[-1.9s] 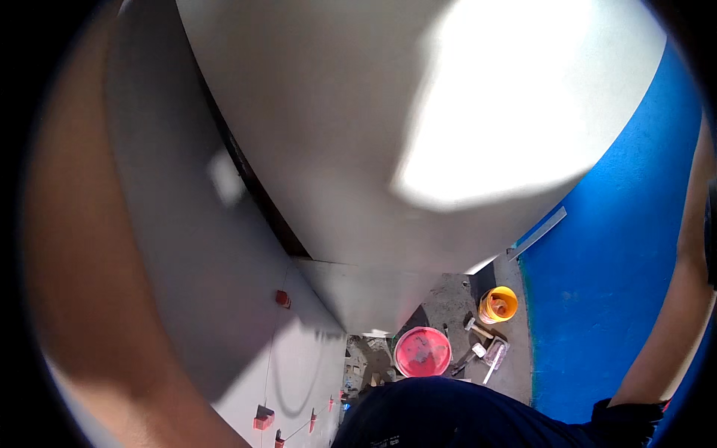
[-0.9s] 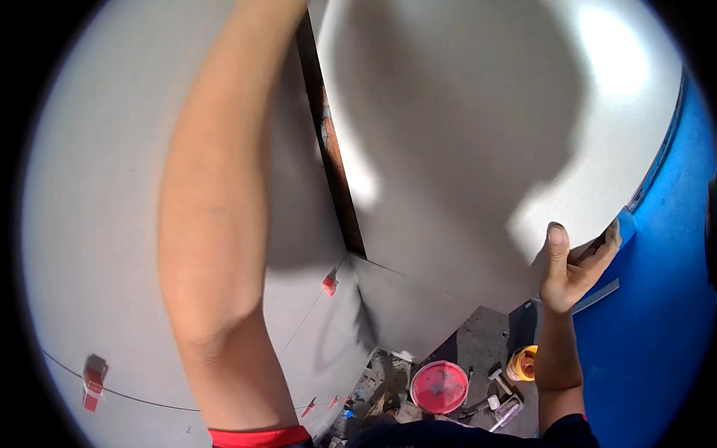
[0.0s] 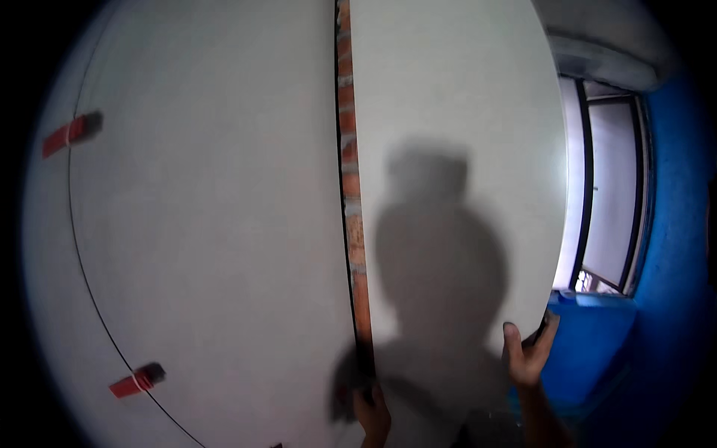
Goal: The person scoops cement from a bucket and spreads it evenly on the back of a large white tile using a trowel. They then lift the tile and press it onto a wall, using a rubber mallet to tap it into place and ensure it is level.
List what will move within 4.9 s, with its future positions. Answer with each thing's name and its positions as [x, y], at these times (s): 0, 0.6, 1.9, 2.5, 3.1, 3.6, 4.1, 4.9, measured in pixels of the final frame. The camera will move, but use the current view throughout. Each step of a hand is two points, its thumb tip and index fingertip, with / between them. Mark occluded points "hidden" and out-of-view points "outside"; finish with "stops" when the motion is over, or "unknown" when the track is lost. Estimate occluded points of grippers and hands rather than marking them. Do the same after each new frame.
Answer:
large white tile: [459, 157] [461, 208] [449, 143] [445, 139] [439, 198] [452, 273] [444, 303] [435, 440]
left hand: [376, 386]/[368, 387] [380, 374]/[392, 389] [384, 379]/[395, 388] [387, 381]/[397, 392] [376, 376]/[387, 391] [399, 304]/[371, 284] [397, 276]/[353, 246] [443, 425]/[427, 410]
right hand: [512, 327]/[536, 305] [519, 314]/[540, 299] [499, 322]/[517, 304] [493, 322]/[512, 305] [477, 306]/[506, 286] [470, 311]/[502, 282] [485, 337]/[516, 300] outside

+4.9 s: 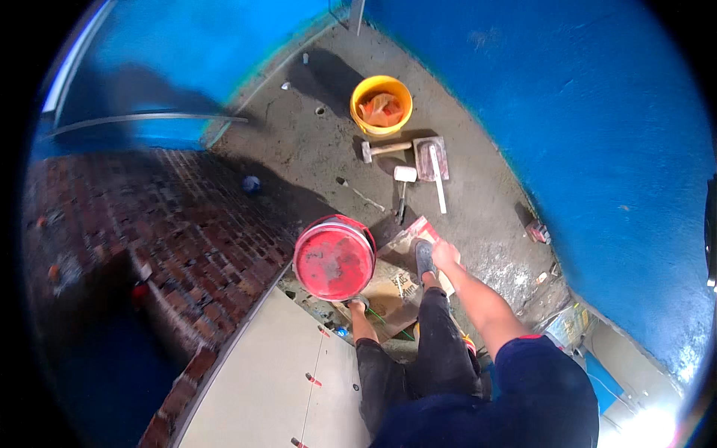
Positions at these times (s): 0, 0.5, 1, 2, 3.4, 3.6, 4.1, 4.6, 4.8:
large white tile: [207, 386] [202, 437] hidden hidden hidden hidden hidden hidden hidden
white rubber mallet: [404, 183] [405, 186] [383, 223] [246, 447] hidden hidden hidden hidden hidden
left hand: [181, 407]/[164, 400] [162, 442]/[150, 439] unknown
right hand: [435, 246]/[437, 247] [407, 210]/[410, 206] [422, 213]/[423, 210] outside unknown

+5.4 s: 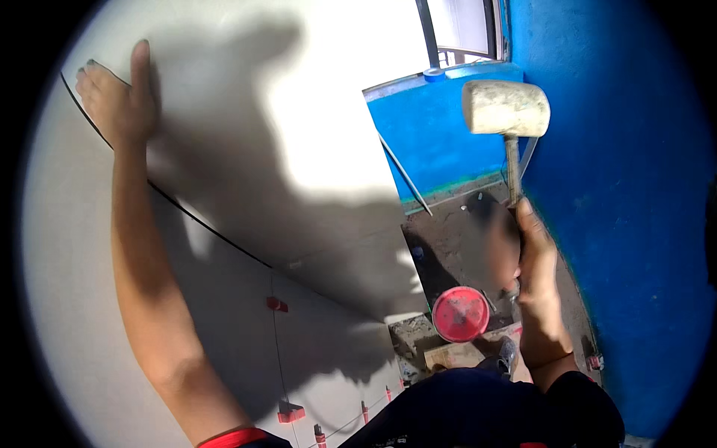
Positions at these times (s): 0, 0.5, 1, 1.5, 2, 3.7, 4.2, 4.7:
large white tile: [247, 67] [249, 104] [243, 97] [253, 89] [252, 89] [248, 98] hidden hidden
white rubber mallet: [509, 129] [434, 145] [420, 140] [420, 156] [449, 173] [417, 170] [434, 163] [459, 142]
left hand: [149, 47]/[92, 61] [140, 43]/[85, 66] [144, 49]/[103, 59] [343, 61]/[209, 36] [333, 61]/[202, 39] [278, 54]/[161, 60] unknown
right hand: [518, 203]/[495, 226] [470, 207]/[455, 238] [449, 202]/[442, 239] [452, 217]/[444, 243] [461, 228]/[453, 254] [442, 224]/[443, 251] [464, 222]/[460, 246] [490, 203]/[473, 219]

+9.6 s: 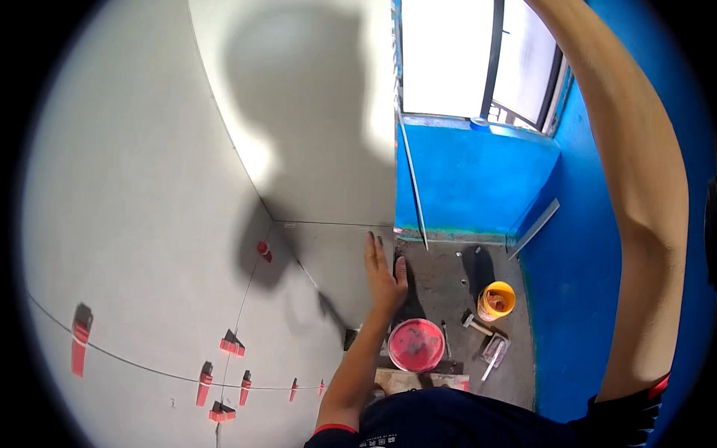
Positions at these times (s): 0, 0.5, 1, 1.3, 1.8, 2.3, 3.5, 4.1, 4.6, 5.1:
left hand: [402, 257]/[378, 235] [411, 264]/[394, 232] [407, 247]/[385, 212] [404, 13]/outside outside outside outside outside outside outside

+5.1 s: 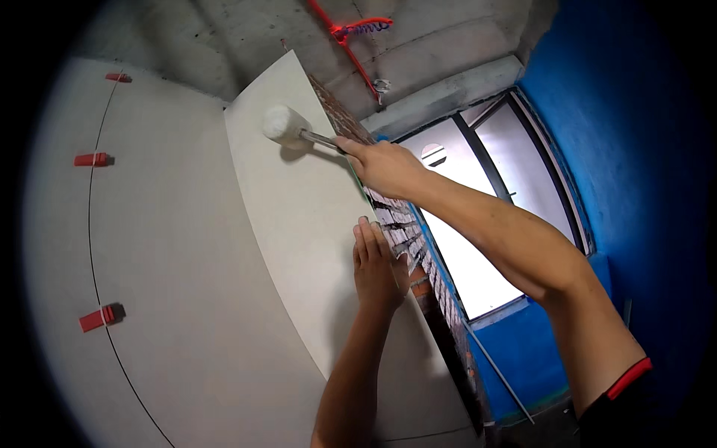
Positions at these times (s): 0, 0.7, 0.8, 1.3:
white rubber mallet: [297, 131] [326, 134] [335, 146] [355, 169]
left hand: [402, 257]/[373, 226] [396, 258]/[366, 224] [382, 264]/[354, 235] [412, 282]/[352, 260]
right hand: [350, 158]/[339, 135] [377, 157]/[365, 139] [389, 168]/[376, 149] [411, 188]/[400, 167]

